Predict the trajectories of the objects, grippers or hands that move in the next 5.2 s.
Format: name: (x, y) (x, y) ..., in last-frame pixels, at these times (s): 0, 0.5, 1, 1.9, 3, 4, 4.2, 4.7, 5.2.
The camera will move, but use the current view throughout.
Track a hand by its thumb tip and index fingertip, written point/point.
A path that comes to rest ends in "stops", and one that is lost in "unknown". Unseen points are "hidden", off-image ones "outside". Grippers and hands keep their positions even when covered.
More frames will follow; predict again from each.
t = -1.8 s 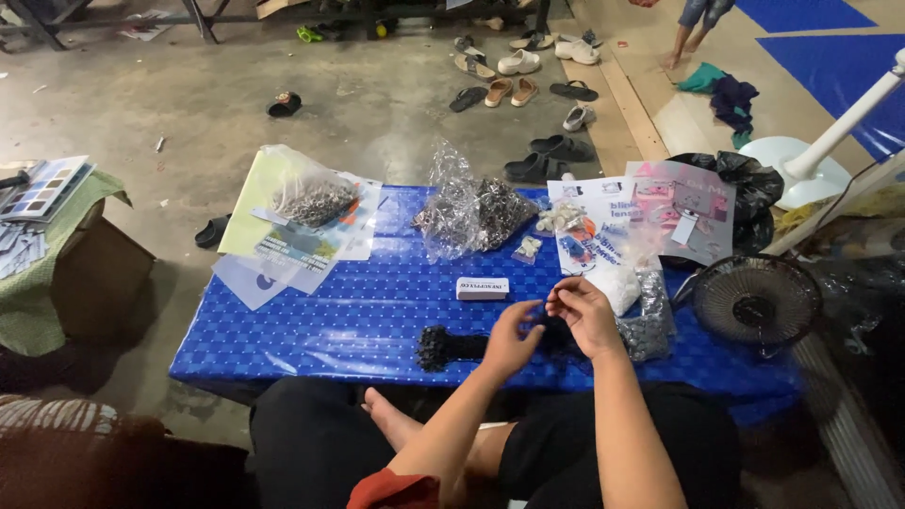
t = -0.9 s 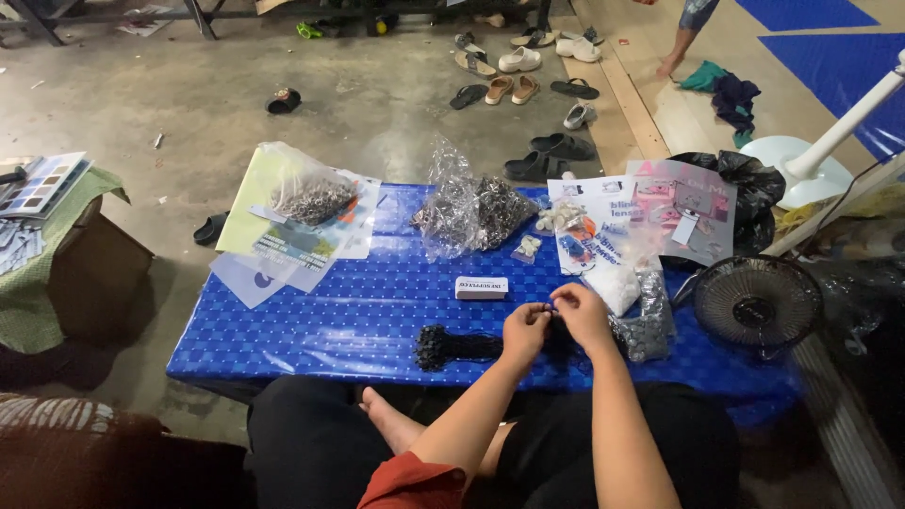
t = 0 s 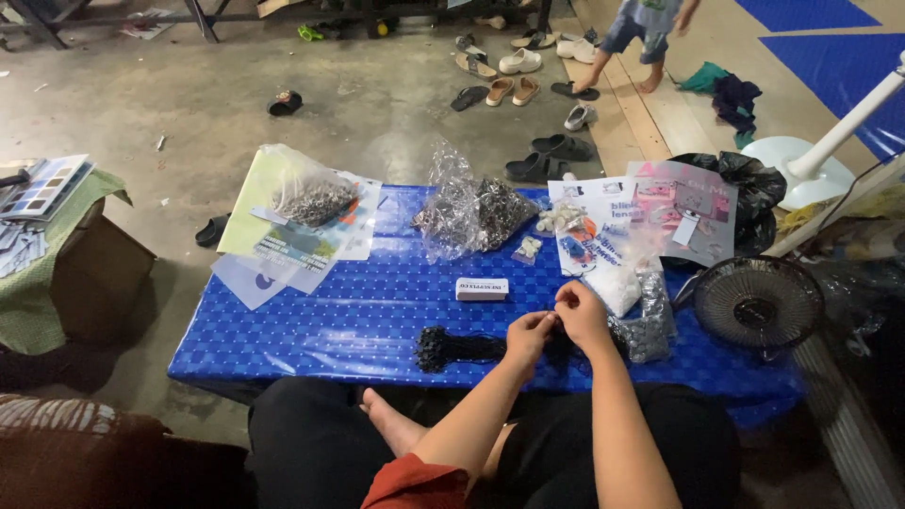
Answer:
thin black cord: (553, 312) (542, 314) (531, 313) (509, 320) (470, 335) hidden hidden hidden hidden
thin black cord: hidden hidden hidden hidden hidden hidden (568, 296) (522, 310) (507, 321)
left hand: (553, 316)/(554, 315) (535, 325)/(535, 323) (531, 321)/(532, 318) (502, 320)/(503, 319) (428, 338)/(431, 333) (429, 342)/(433, 333) (444, 335)/(446, 329) (520, 315)/(522, 308) (502, 321)/(503, 321)
right hand: (561, 307)/(556, 301) (551, 312)/(542, 305) (538, 317)/(529, 308) (516, 320)/(516, 323) (513, 339)/(514, 344) (557, 317)/(558, 318) (567, 294)/(567, 294) (526, 310)/(527, 323) (517, 318)/(512, 325)

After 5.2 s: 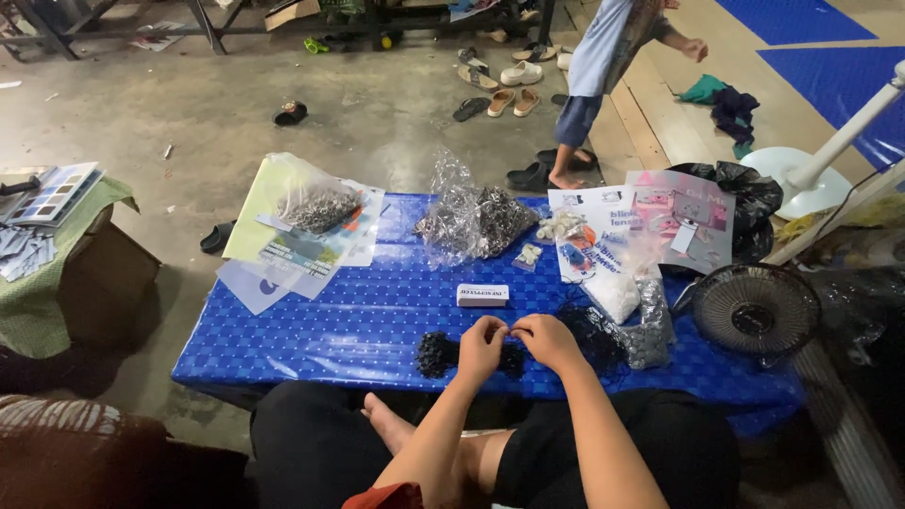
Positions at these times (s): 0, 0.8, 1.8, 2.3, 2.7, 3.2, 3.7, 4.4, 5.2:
thin black cord: (509, 331) (529, 326) (477, 336) (470, 344) (469, 345) hidden hidden hidden hidden
thin black cord: hidden hidden hidden hidden hidden hidden (542, 316) (519, 321) (505, 318)
left hand: (504, 331)/(505, 331) (510, 342)/(515, 335) (429, 340)/(435, 335) (423, 348)/(430, 340) (423, 347)/(428, 341) (421, 346)/(427, 339) (422, 340)/(429, 335) (518, 326)/(517, 322) (485, 318)/(486, 318)
right hand: (519, 329)/(514, 336) (557, 335)/(544, 304) (520, 336)/(518, 337) (517, 350)/(516, 353) (515, 346)/(516, 354) (546, 337)/(547, 336) (542, 315)/(543, 315) (522, 328)/(516, 322) (528, 324)/(522, 323)

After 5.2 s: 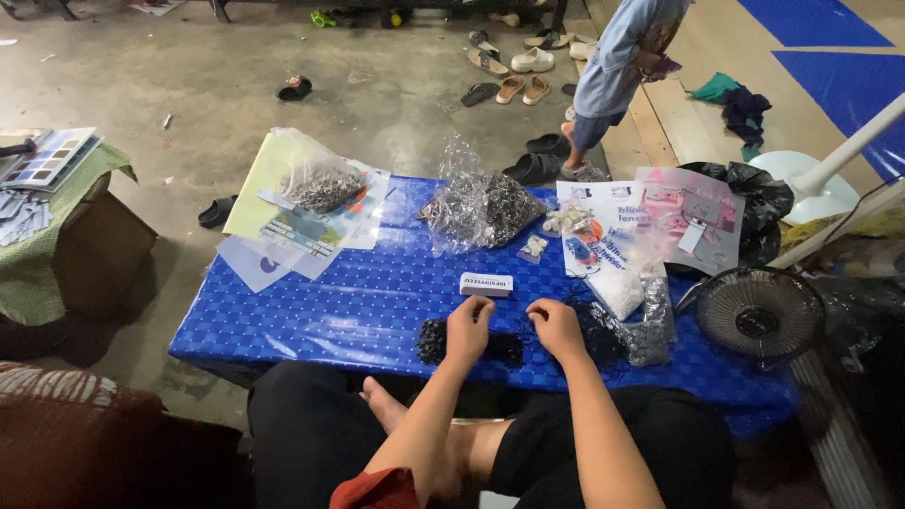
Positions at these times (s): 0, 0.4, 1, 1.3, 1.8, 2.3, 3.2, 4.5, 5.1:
bundle of black cords: (489, 346) (489, 346) (489, 346) (489, 346) (489, 346) (458, 344) stops
thin black cord: (511, 308) (486, 324) (474, 336) (476, 336) hidden hidden hidden hidden hidden
thin black cord: hidden hidden hidden hidden hidden hidden hidden (598, 304) (577, 303)
left hand: (490, 308)/(492, 307) (444, 319)/(446, 317) (428, 335)/(434, 331) (426, 337)/(433, 335) (424, 336)/(432, 335) (437, 329)/(446, 327) (428, 337)/(435, 336) (424, 331)/(434, 326) (542, 338)/(547, 315)
right hand: (533, 315)/(527, 314) (529, 329)/(524, 328) (523, 347)/(516, 347) (531, 342)/(525, 342) (584, 318)/(578, 314) (484, 339)/(470, 315) (503, 341)/(502, 341) (618, 287)/(622, 287) (597, 283)/(602, 280)

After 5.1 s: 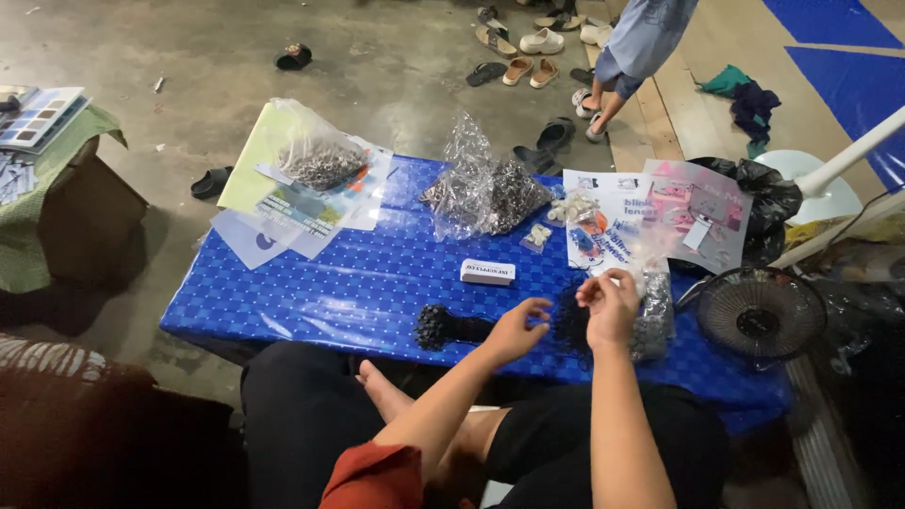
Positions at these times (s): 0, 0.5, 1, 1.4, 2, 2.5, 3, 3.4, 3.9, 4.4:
thin black cord: (583, 294) (582, 296) (597, 288) (583, 286) (578, 291) (569, 270) (548, 272) (552, 325) (538, 343) (499, 323)
left hand: (544, 327)/(550, 304) (570, 306)/(573, 301) (589, 292)/(590, 287) (579, 292)/(584, 284) (572, 294)/(574, 288) (545, 250)/(544, 250) (546, 259)/(544, 257) (543, 334)/(547, 323) (525, 350)/(534, 343) (508, 333)/(503, 322)
right hand: (604, 274)/(609, 272) (614, 271)/(616, 270) (600, 297)/(616, 265) (579, 298)/(579, 270) (584, 292)/(578, 287) (597, 290)/(593, 286) (629, 293)/(622, 280) (651, 284)/(654, 281) (612, 282)/(613, 282) (501, 323)/(496, 320)

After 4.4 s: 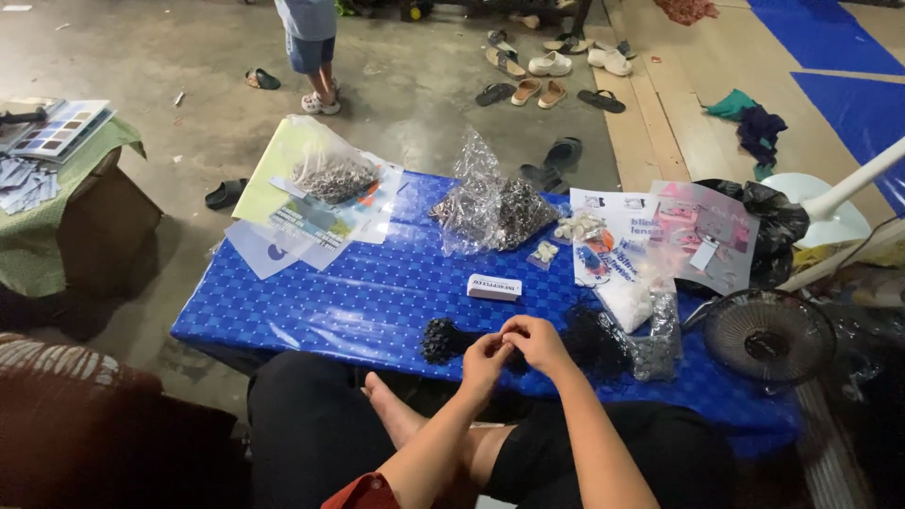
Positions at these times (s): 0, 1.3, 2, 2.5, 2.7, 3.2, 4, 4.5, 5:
thin black cord: (505, 338) (477, 335) hidden hidden hidden hidden hidden hidden hidden
thin black cord: hidden hidden hidden hidden hidden hidden hidden (598, 312) (622, 303)
left hand: (514, 348)/(509, 337) (434, 331)/(436, 329) (432, 337)/(434, 333) (429, 335)/(434, 331) (429, 335)/(434, 331) stops
right hand: (507, 339)/(502, 335) (518, 344)/(513, 345) (559, 326)/(556, 323) (575, 337)/(575, 334) (582, 324)/(580, 328) (634, 290)/(630, 287) (582, 349)/(581, 342) (605, 312)/(599, 309) (632, 293)/(635, 285)

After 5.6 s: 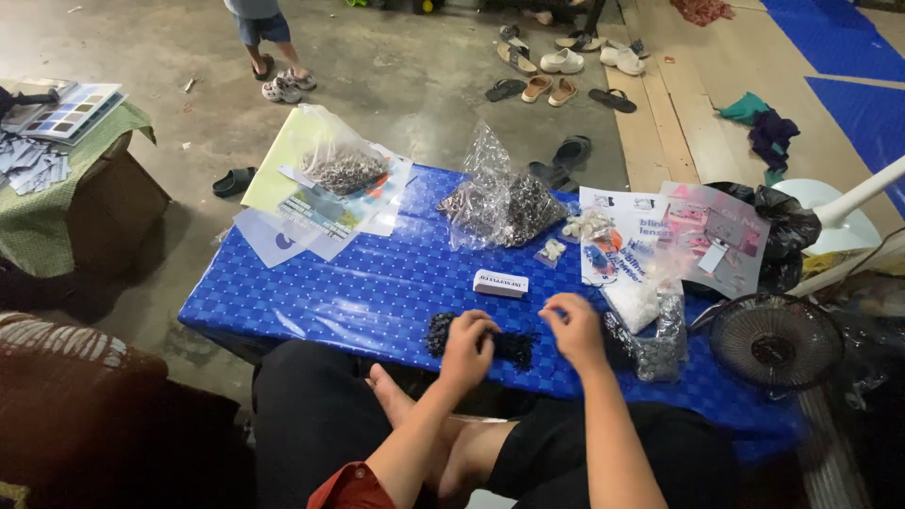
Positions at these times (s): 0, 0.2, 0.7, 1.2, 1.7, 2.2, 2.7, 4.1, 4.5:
thin black cord: (542, 315) (515, 332) (507, 343) (498, 334) (494, 336) (492, 337) hidden hidden hidden
left hand: (486, 340)/(498, 336) (502, 346)/(510, 339) (503, 349)/(508, 343) (479, 336)/(485, 333) (447, 333)/(449, 334) (443, 332)/(446, 332) (443, 328)/(443, 304) (573, 321)/(579, 318) (564, 309)/(570, 303)
right hand: (540, 311)/(545, 312) (522, 329)/(520, 328) (514, 341)/(506, 347) (514, 337)/(512, 345) (542, 340)/(541, 350) (542, 349)/(538, 347) (597, 332)/(598, 328) (623, 287)/(625, 287) (634, 300)/(635, 301)

